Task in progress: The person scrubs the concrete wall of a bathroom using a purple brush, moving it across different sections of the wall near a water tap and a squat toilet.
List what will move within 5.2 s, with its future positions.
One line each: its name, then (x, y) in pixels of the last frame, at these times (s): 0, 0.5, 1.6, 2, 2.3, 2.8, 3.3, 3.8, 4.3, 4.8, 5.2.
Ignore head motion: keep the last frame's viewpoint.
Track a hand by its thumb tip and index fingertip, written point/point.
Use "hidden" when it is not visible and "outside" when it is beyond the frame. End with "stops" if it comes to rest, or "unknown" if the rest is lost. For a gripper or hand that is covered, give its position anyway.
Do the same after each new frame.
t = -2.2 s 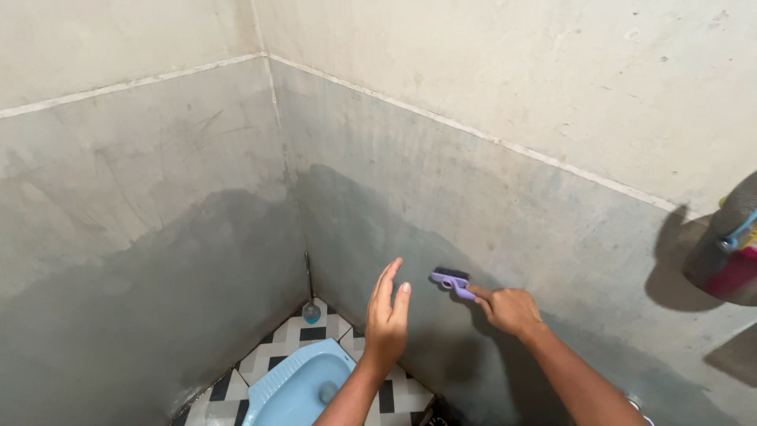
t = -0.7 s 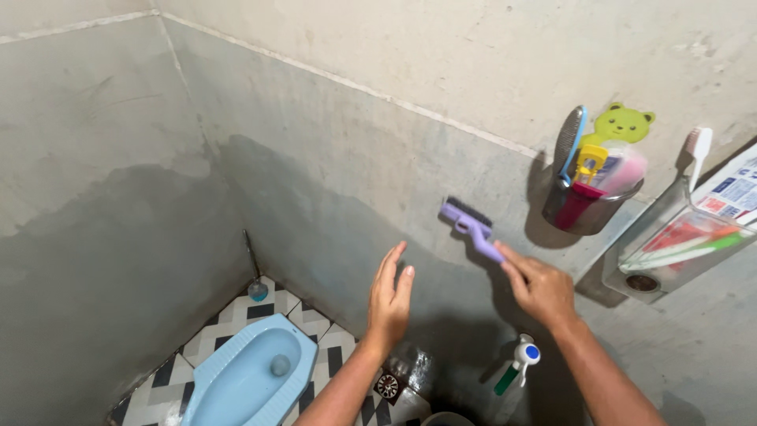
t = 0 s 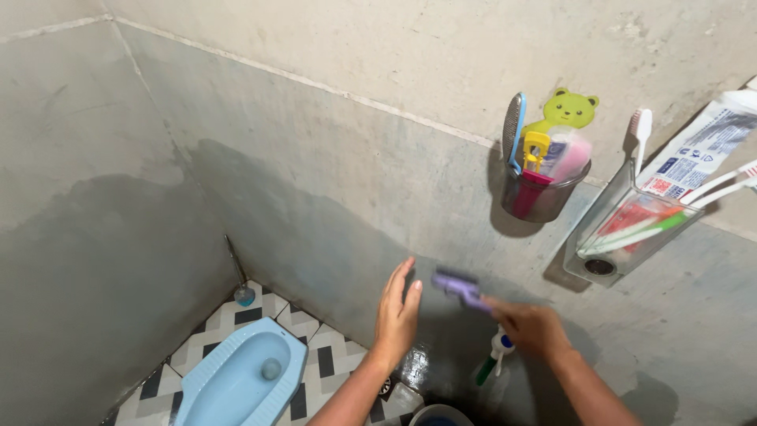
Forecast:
purple scrub brush: (465, 291) (423, 258) (357, 231) (359, 287) (325, 230) (328, 251) (335, 291) (318, 276) (307, 282) (319, 309) (313, 311)
left hand: (416, 282)/(411, 258) (393, 289)/(386, 265) (314, 288)/(309, 269) (292, 290)/(290, 273) (283, 286)/(281, 269) (273, 288)/(271, 274) (270, 299)/(268, 287) (270, 300)/(267, 288) (277, 319)/(271, 305) (277, 326)/(272, 314) (281, 328)/(276, 317)
right hand: (495, 312)/(483, 294) (448, 285)/(441, 267) (378, 261)/(376, 248) (370, 301)/(370, 289) (345, 258)/(344, 247) (342, 268)/(342, 258) (345, 305)/(344, 296) (330, 298)/(332, 290) (318, 302)/(320, 294) (329, 322)/(330, 315) (323, 327)/(325, 321)

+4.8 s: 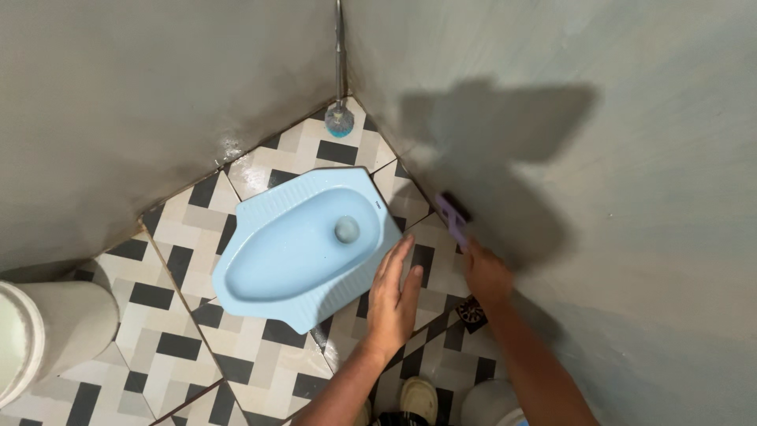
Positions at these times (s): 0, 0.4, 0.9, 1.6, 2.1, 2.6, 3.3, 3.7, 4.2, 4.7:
purple scrub brush: (453, 220) (433, 213) (461, 218) (483, 249) (486, 308) (520, 274) (582, 295) (549, 363) (503, 318) (473, 282)
left hand: (418, 268)/(409, 236) (411, 261)/(404, 233) (419, 276)/(413, 248) (452, 308)/(450, 277) (457, 319)/(455, 289) (481, 328)/(478, 295) (529, 359)/(529, 322) (511, 361)/(510, 328) (496, 346)/(495, 316) (458, 314)/(456, 288)
right hand: (467, 250)/(471, 237) (444, 246)/(448, 235) (475, 261)/(481, 250) (498, 291)/(503, 280) (494, 325)/(499, 320) (534, 327)/(536, 316) (594, 353)/(599, 338) (563, 381)/(567, 379) (521, 342)/(516, 333) (486, 301)/(486, 295)

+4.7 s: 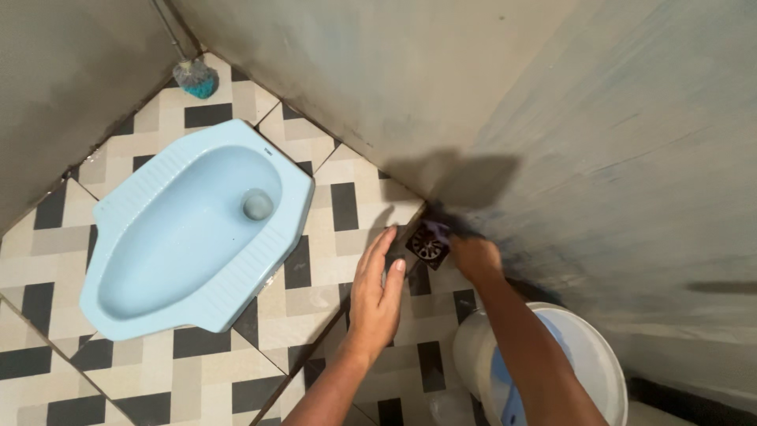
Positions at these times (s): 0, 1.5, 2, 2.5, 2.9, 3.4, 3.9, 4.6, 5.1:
purple scrub brush: (440, 233) (675, 264) outside outside hidden hidden hidden hidden hidden
left hand: (399, 261)/(391, 229) outside unknown
right hand: (460, 250)/(459, 244) (727, 328)/(723, 297) outside outside unknown

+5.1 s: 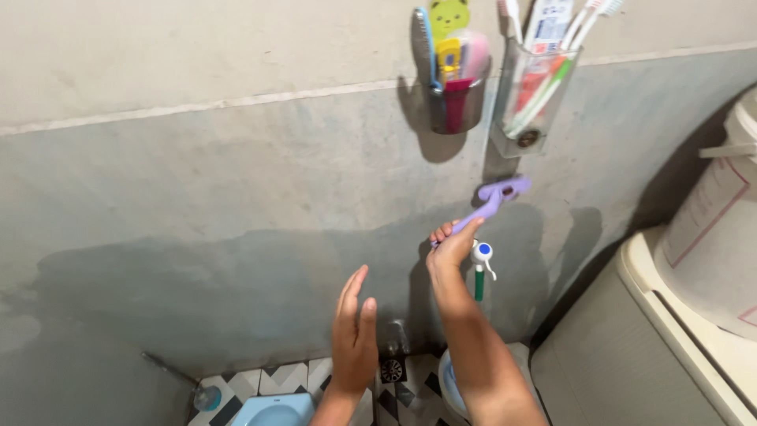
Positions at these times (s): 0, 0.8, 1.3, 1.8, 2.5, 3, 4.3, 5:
purple scrub brush: (493, 201) (567, 212) (596, 208) (572, 226) (543, 227) (518, 262) (489, 298) (504, 291)
left hand: (368, 302)/(363, 272) (444, 296)/(435, 266) (508, 252)/(499, 225) (523, 244)/(510, 221) (501, 249)/(490, 228) (479, 272)/(470, 254) (473, 323)/(465, 308) (477, 329)/(471, 314)
right hand: (485, 224)/(456, 229) (569, 222)/(539, 227) (595, 229)/(565, 231) (577, 242)/(554, 239) (544, 253)/(533, 260) (524, 282)/(514, 292) (495, 315)/(494, 314) (509, 309)/(509, 313)

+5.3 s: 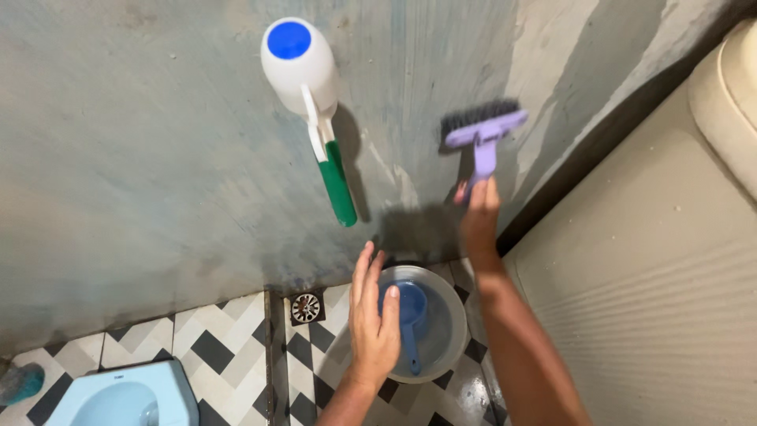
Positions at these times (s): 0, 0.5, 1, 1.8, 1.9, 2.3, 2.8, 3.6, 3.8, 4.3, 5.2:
purple scrub brush: (485, 138) (570, 121) (530, 187) (525, 125) (522, 129) (505, 119) (492, 93) (430, 178) (492, 101) (391, 228) (118, 177)
left hand: (390, 290)/(378, 255) (403, 283)/(391, 247) (395, 285)/(387, 252) (383, 277)/(371, 235) (379, 270)/(366, 225) (347, 249)/(333, 199) (320, 243)/(303, 188) (289, 266)/(276, 222) (273, 280)/(259, 235) (220, 367)/(200, 309) unknown
right hand: (483, 184)/(468, 191) (549, 169)/(518, 174) (525, 219)/(497, 222) (517, 165)/(475, 175) (516, 158)/(476, 166) (499, 151)/(462, 170) (480, 143)/(446, 160) (439, 196)/(408, 214) (478, 154)/(434, 168) (401, 253)/(388, 277) (164, 162)/(183, 161)

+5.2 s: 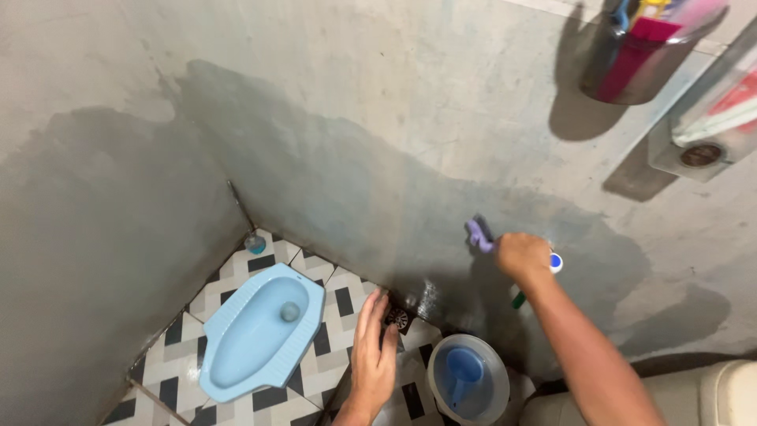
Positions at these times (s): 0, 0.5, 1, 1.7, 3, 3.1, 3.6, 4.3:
purple scrub brush: (478, 235) (494, 219) (480, 223) (427, 236) (392, 265) (389, 254) (397, 293) (366, 296)
left hand: (392, 323)/(383, 297) (392, 297)/(379, 271) (396, 287)/(387, 263) (361, 294)/(354, 273) (328, 293)/(326, 277) (326, 292)/(324, 276) (311, 297)/(308, 282) (289, 299)/(286, 285)
right hand: (501, 244)/(502, 244) (531, 233)/(531, 235) (509, 235)/(508, 232) (445, 245)/(450, 244) (410, 279)/(414, 279) (404, 267)/(409, 267) (410, 298)/(412, 300) (373, 305)/(377, 306)

